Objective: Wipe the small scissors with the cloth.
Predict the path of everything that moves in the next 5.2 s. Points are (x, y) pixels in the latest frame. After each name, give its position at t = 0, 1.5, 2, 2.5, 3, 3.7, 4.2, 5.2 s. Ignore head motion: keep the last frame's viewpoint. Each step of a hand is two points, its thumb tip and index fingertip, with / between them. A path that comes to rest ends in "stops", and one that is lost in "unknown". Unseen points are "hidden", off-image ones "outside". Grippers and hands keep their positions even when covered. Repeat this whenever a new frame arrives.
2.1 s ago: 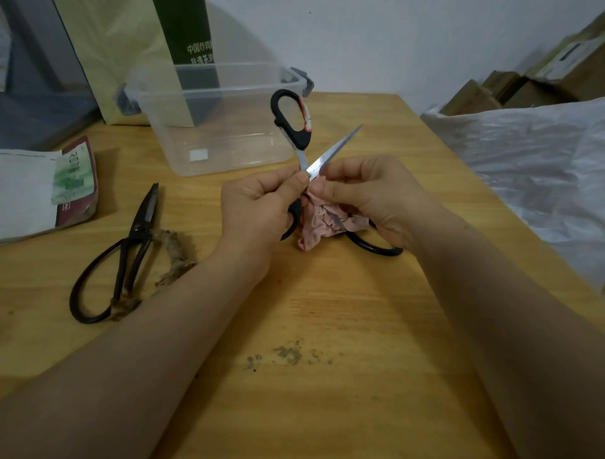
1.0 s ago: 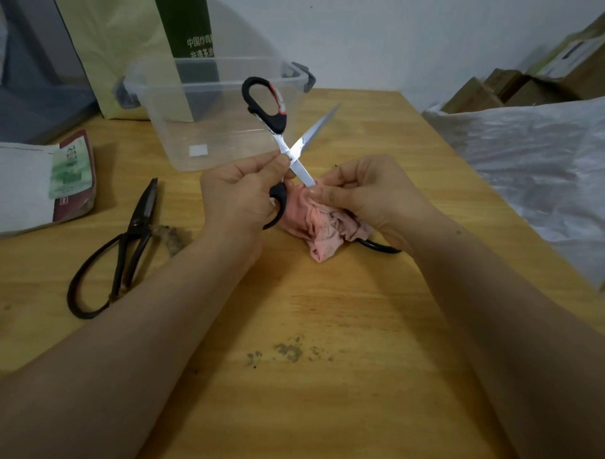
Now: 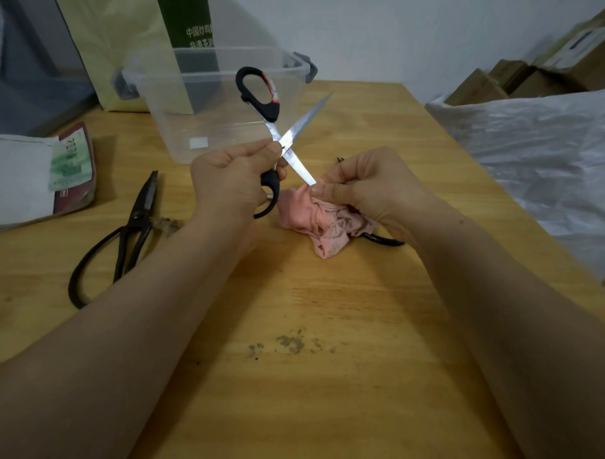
small scissors with black and red handles: (283, 147) (299, 176) (295, 173) (291, 168) (265, 152) (286, 154) (303, 167) (318, 171)
pink cloth: (321, 218) (335, 214) (332, 215) (334, 213) (359, 196) (364, 173) (321, 163) (333, 181)
left hand: (278, 148)/(283, 148) (296, 177)/(298, 176) (293, 173)/(294, 171) (287, 169)/(289, 169) (262, 151)/(265, 148) (282, 154)/(289, 149) (304, 181)/(316, 166) (316, 175)/(315, 167)
right hand: (309, 193)/(313, 191) (316, 202)/(317, 207) (313, 204)/(311, 205) (314, 205)/(314, 207) (348, 182)/(345, 180) (361, 144)/(367, 135) (299, 172)/(299, 162) (314, 164)/(315, 169)

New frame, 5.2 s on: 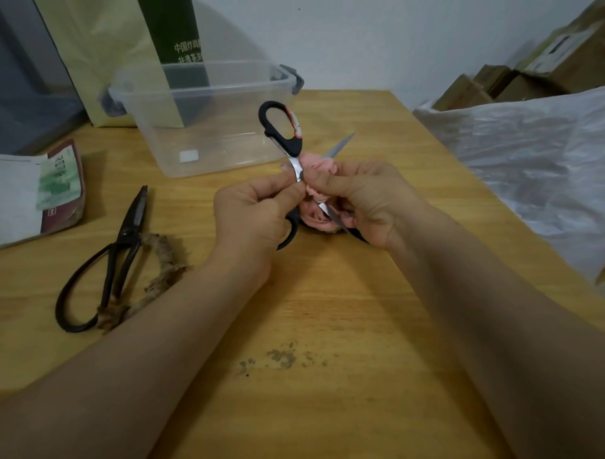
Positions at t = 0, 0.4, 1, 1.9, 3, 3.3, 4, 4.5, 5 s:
small scissors with black and red handles: (305, 182) (309, 174) (304, 181) (310, 183) (313, 187) (314, 189) (296, 191) (292, 199) (294, 197)
pink cloth: (320, 192) (329, 180) (328, 195) (340, 183) (352, 183) (354, 183) (324, 201) (330, 227) (333, 228)
left hand: (303, 186)/(302, 178) (308, 180)/(311, 169) (303, 182)/(311, 180) (306, 186)/(316, 185) (308, 189)/(313, 188) (310, 193)/(316, 192) (289, 208)/(303, 188) (285, 218)/(293, 199) (284, 205)/(296, 208)
right hand: (301, 176)/(302, 180) (312, 154)/(312, 166) (305, 166)/(307, 176) (328, 151)/(329, 161) (345, 145)/(342, 161) (354, 142)/(352, 163) (302, 175)/(300, 171) (305, 216)/(302, 210) (311, 211)/(305, 210)

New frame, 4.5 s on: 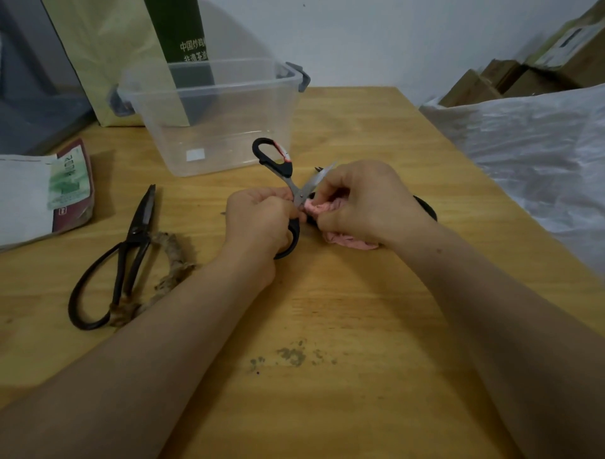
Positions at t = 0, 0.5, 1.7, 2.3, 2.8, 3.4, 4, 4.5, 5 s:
small scissors with black and red handles: (300, 197) (302, 196) (300, 193) (295, 191) (286, 182) (251, 165) (299, 190) (308, 192) (306, 193)
pink cloth: (338, 225) (341, 227) (326, 215) (335, 228) (341, 230) (355, 231) (322, 203) (340, 206) (341, 208)
left hand: (292, 216)/(301, 197) (291, 203)/(305, 206) (294, 199)/(301, 195) (289, 190)/(296, 200) (280, 185)/(289, 196) (249, 165)/(259, 174) (300, 200)/(307, 192) (302, 204)/(310, 196) (302, 204)/(311, 197)
right hand: (313, 215)/(310, 208) (319, 209)/(313, 209) (309, 203)/(303, 201) (321, 222)/(318, 224) (322, 223)/(324, 228) (334, 216)/(334, 216) (304, 190)/(299, 188) (318, 179)/(316, 178) (319, 180)/(318, 181)

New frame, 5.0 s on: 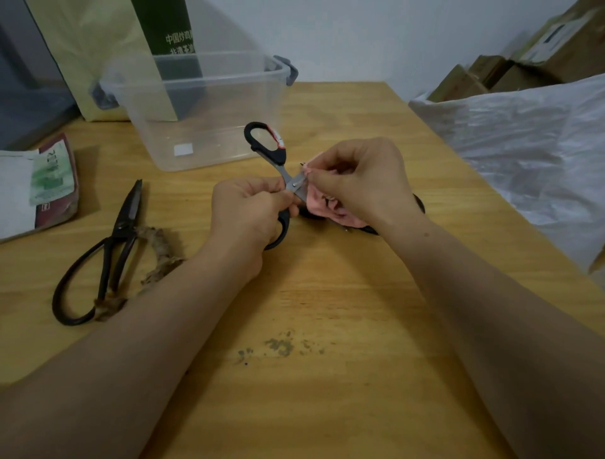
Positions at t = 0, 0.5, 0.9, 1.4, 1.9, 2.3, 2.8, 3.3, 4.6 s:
small scissors with black and red handles: (294, 185) (291, 181) (296, 182) (295, 183) (285, 175) (288, 175) (285, 180) (289, 180) (284, 183)
pink cloth: (329, 201) (326, 199) (338, 189) (331, 198) (355, 179) (323, 202) (346, 225) (328, 215) (327, 221)
left hand: (290, 196)/(299, 190) (288, 192)/(298, 189) (292, 193)/(302, 191) (293, 195)/(304, 191) (283, 185)/(292, 176) (289, 185)/(300, 175) (281, 190)/(283, 180) (285, 190)/(294, 175) (282, 195)/(283, 179)
right hand: (307, 173)/(305, 174) (302, 173)/(305, 170) (319, 155)/(324, 153) (313, 166)/(318, 164) (357, 143)/(360, 141) (293, 185)/(293, 176) (313, 211)/(311, 210) (292, 170)/(291, 168) (299, 192)/(286, 188)

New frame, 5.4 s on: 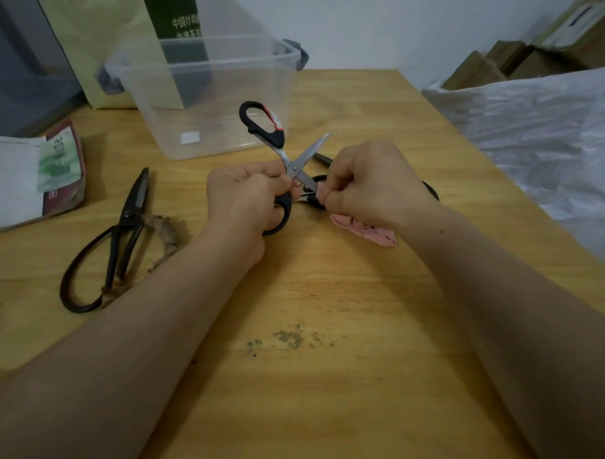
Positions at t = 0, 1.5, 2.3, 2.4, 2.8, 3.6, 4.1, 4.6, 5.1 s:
small scissors with black and red handles: (293, 169) (256, 130) (285, 122) (291, 124) (303, 131) (291, 140) (300, 149) stops
pink cloth: (357, 223) (335, 187) (305, 195) (308, 192) (315, 188) (372, 146) (425, 116) (343, 174) (332, 181)
left hand: (288, 182)/(292, 169) (256, 147)/(257, 135) (288, 140)/(288, 117) (292, 143)/(296, 122) (302, 152)/(302, 133) (287, 155)/(292, 141) (294, 159)/(299, 141) (300, 166)/(308, 142) (300, 165)/(300, 136)
right hand: (323, 194)/(318, 204) (331, 147)/(327, 131) (298, 155)/(291, 143) (303, 153)/(299, 135) (306, 148)/(302, 143) (398, 99)/(395, 62) (441, 89)/(433, 63) (317, 147)/(316, 146) (309, 161)/(311, 155)

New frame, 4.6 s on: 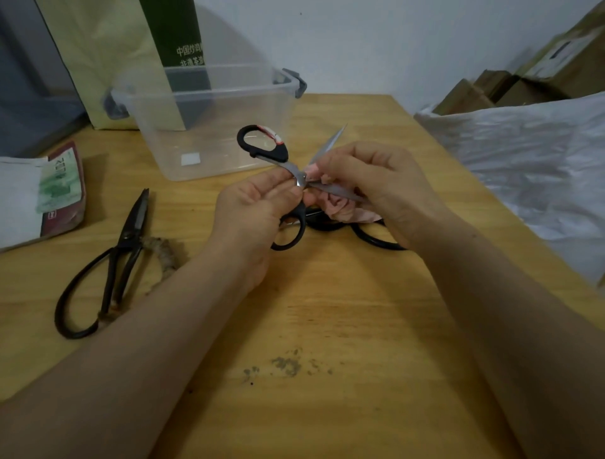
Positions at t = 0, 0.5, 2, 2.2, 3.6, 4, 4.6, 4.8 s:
small scissors with black and red handles: (302, 179) (300, 176) (309, 183) (307, 182) (310, 218) stops
pink cloth: (340, 199) (330, 206) (345, 200) (336, 211) (349, 181) (338, 194) (354, 193) (359, 212)
left hand: (299, 190)/(307, 168) (299, 189)/(298, 162) (310, 196)/(309, 169) (307, 196)/(310, 165) (279, 206)/(285, 162) unknown
right hand: (315, 173)/(315, 172) (308, 186)/(309, 180) (340, 167)/(350, 156) (315, 189)/(325, 183) (347, 145)/(351, 127) (321, 169)/(322, 147) (361, 143)/(356, 160) (399, 174)/(368, 146)

